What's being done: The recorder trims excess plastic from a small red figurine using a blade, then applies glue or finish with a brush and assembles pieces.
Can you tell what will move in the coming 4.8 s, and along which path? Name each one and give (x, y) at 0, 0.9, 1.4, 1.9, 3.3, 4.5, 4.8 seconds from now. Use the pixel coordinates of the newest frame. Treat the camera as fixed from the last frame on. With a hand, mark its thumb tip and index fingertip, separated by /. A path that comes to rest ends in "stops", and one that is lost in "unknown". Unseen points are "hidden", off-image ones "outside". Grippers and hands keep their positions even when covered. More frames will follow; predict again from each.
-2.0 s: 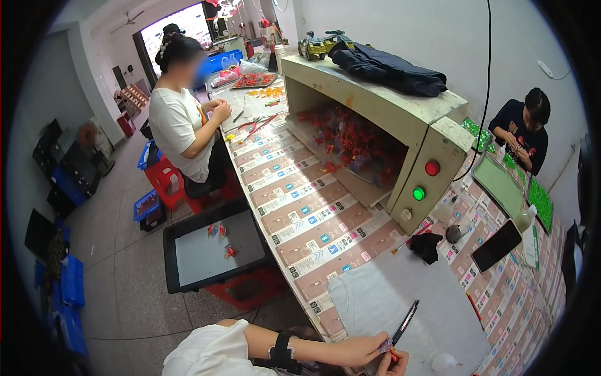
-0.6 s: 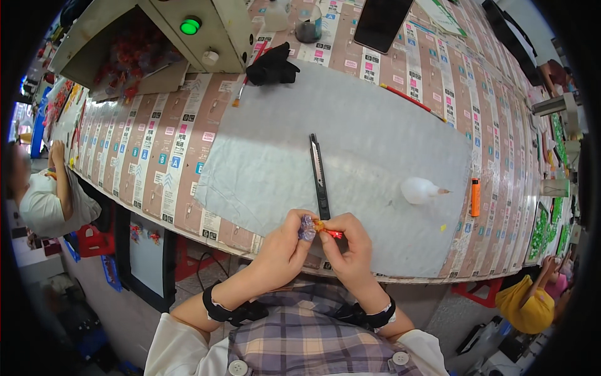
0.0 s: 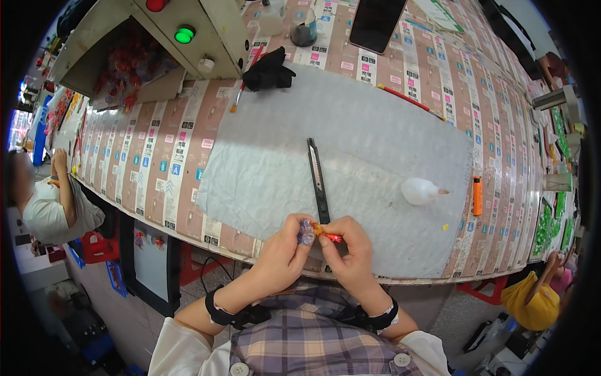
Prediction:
small red, orange and purple figurine: (317, 231) (319, 230) (319, 231) (318, 230) (318, 229) (330, 224) (334, 223)
left hand: (309, 236)/(309, 221) (310, 238)/(309, 221) (310, 235)/(308, 220) (311, 234)/(309, 219) (311, 236)/(309, 220) (320, 235)/(315, 218) (323, 233)/(317, 217)

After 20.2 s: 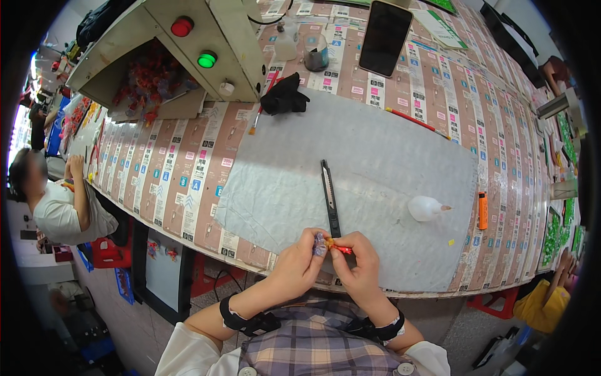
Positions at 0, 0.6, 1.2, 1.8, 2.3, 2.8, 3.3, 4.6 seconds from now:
small red, orange and purple figurine: (330, 244) (328, 245) (326, 246) (316, 244) (315, 244) (324, 245) stops
left hand: (323, 248)/(322, 236) (323, 247)/(322, 235) (320, 249)/(320, 234) (308, 245)/(310, 235) (309, 243)/(311, 234) (319, 246)/(318, 234) stops

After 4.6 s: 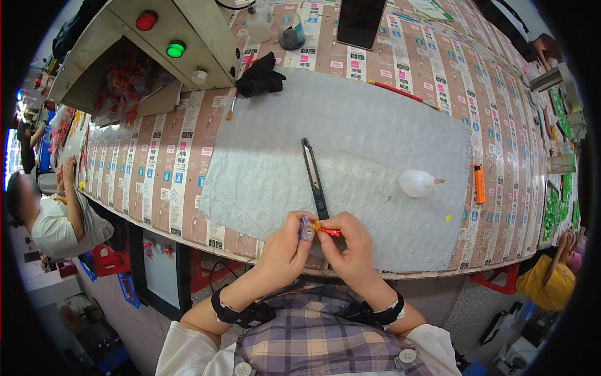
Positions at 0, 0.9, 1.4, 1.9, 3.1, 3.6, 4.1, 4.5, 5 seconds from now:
small red, orange and purple figurine: (316, 228) (316, 228) (316, 228) (315, 228) (325, 226) (337, 219) stops
left hand: (310, 231)/(309, 218) (310, 230)/(308, 218) (310, 230)/(308, 217) (310, 231)/(309, 217) (317, 229)/(313, 215) (328, 226)/(324, 213) stops

